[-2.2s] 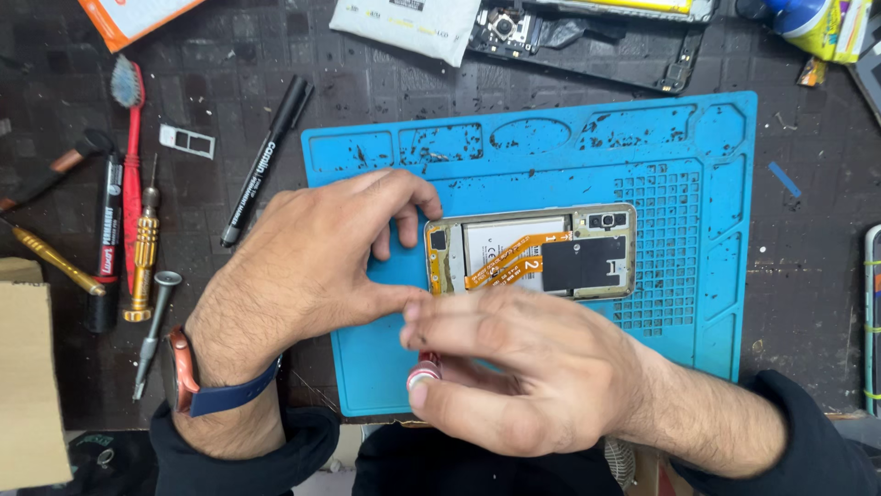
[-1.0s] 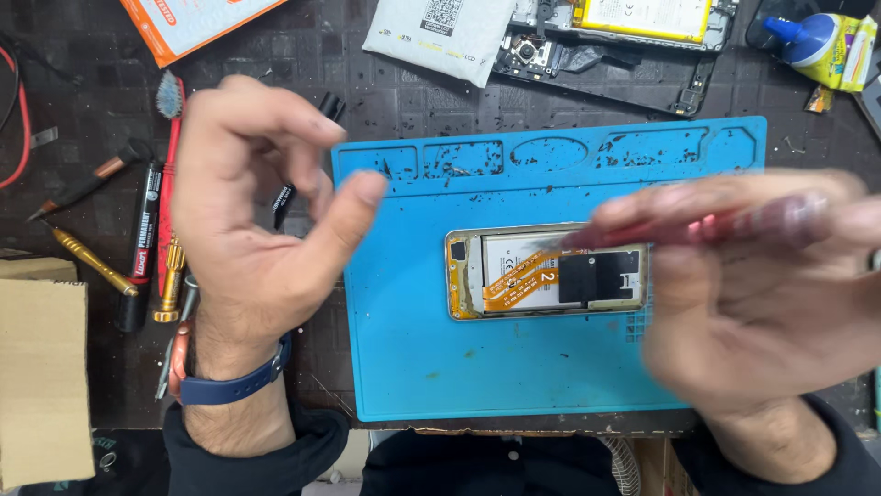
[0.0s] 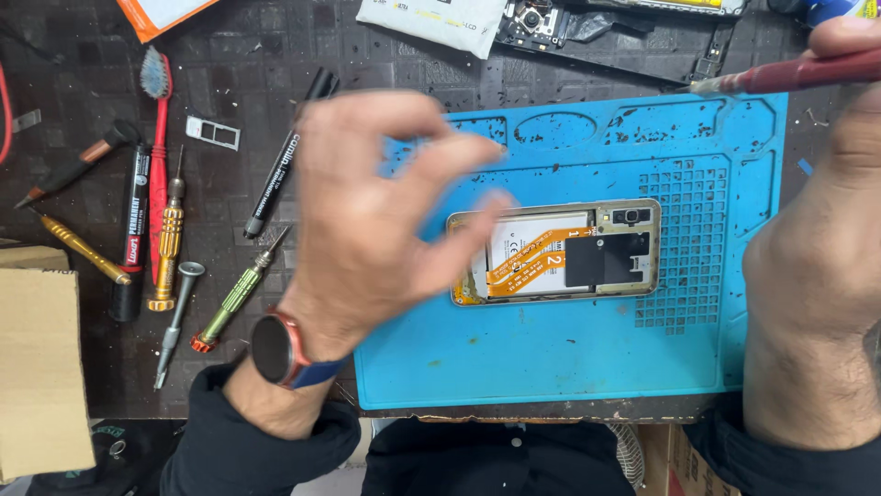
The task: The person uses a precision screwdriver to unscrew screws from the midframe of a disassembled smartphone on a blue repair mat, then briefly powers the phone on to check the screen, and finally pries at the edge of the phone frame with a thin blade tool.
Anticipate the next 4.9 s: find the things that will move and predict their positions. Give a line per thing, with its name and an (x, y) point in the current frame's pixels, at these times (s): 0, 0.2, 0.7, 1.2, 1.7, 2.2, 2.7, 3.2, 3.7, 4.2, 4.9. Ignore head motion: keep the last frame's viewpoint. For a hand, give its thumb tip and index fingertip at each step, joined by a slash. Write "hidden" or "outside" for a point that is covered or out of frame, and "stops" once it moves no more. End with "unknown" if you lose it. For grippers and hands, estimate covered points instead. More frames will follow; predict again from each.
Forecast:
smartphone with back cover removed: (553, 252) (553, 252) (554, 261) (560, 269) (467, 184) (492, 176) (499, 193) (476, 193) (476, 194) (500, 207) (484, 215)
red precision screwdriver: (805, 74) (806, 72) (802, 84) (792, 94) (839, 61) (835, 61) (823, 85) (819, 83) (813, 81) (811, 91) outside
left hand: (496, 202)/(484, 158) (565, 316)/(567, 204) (562, 312)/(539, 205) (564, 313)/(554, 202) (460, 236)/(520, 183) (400, 136)/(566, 163) (452, 155)/(563, 175) (417, 146)/(541, 186) (380, 138)/(538, 183) (407, 147)/(552, 153) (385, 158)/(540, 197)
right hand: (866, 155)/(818, 94) (879, 153)/(805, 99) (869, 154)/(815, 96) (849, 149)/(830, 92) (842, 130)/(853, 72) (832, 96)/(864, 36) outside/(811, 90) (859, 115)/(796, 99) (821, 120)/(778, 102) (791, 127)/(760, 110) (844, 102)/(831, 85)

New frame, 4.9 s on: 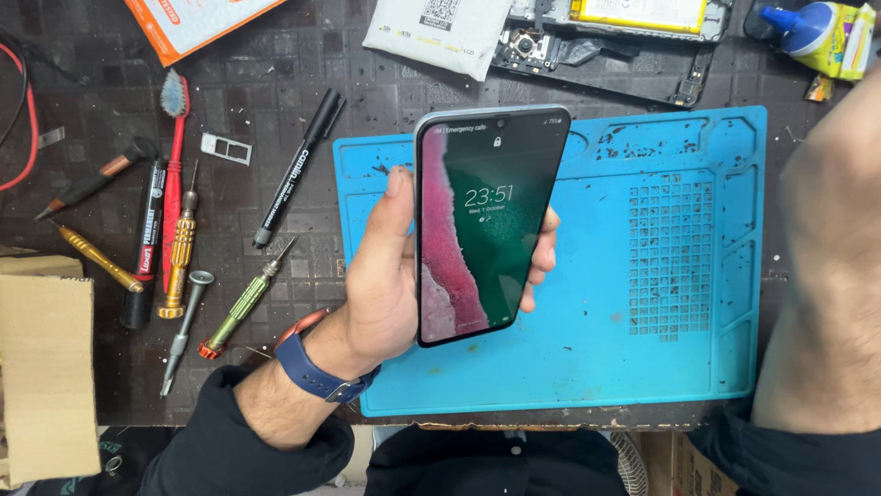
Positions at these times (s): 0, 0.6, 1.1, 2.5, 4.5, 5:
smartphone with back cover removed: (482, 225) (479, 229) (514, 251) (552, 262) (542, 250) (542, 250)
red precision screwdriver: (856, 57) outside hidden hidden hidden hidden
silver SIM card tray: (226, 147) (226, 147) (226, 147) (226, 147) (222, 151) (167, 100)
left hand: (388, 171)/(536, 209) (461, 215)/(518, 186) (530, 335)/(524, 175) (548, 328)/(579, 212) (212, 176)/(198, 156) (159, 125)/(139, 112)
right hand: (823, 120)/(809, 104) outside/(876, 47) outside (844, 55)/(812, 91) unknown

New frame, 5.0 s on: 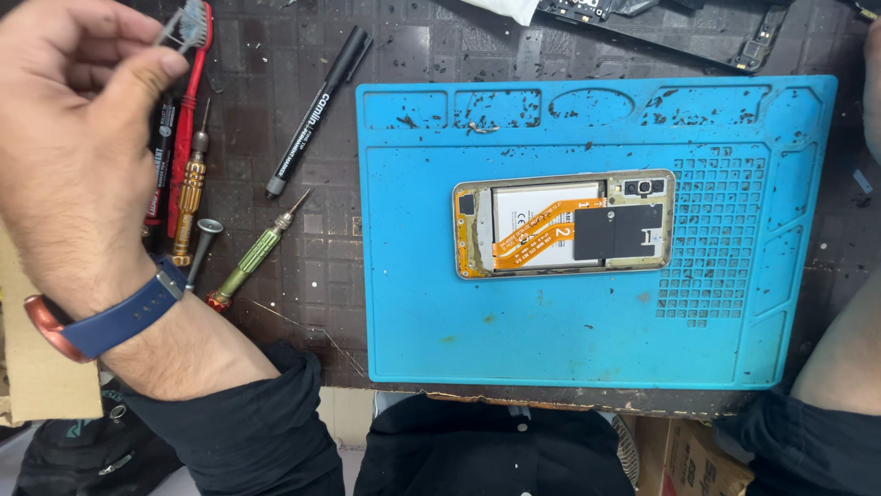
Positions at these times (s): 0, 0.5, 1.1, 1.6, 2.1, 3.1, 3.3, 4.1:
smartphone with back cover removed: (563, 225) (563, 225) (563, 225) (563, 225) (564, 226) (587, 149) (590, 145) (585, 139)
silver SIM card tray: (179, 30) (380, 48) (589, 177) (596, 166) (878, 39) (725, 106) (737, 99) hidden
left hand: (169, 61)/(148, 45) (343, 68)/(325, 31) (537, 197)/(506, 182) (562, 216)/(530, 165) (524, 284)/(542, 181) (529, 176)/(502, 146) (528, 173)/(499, 150) (527, 163)/(503, 139)

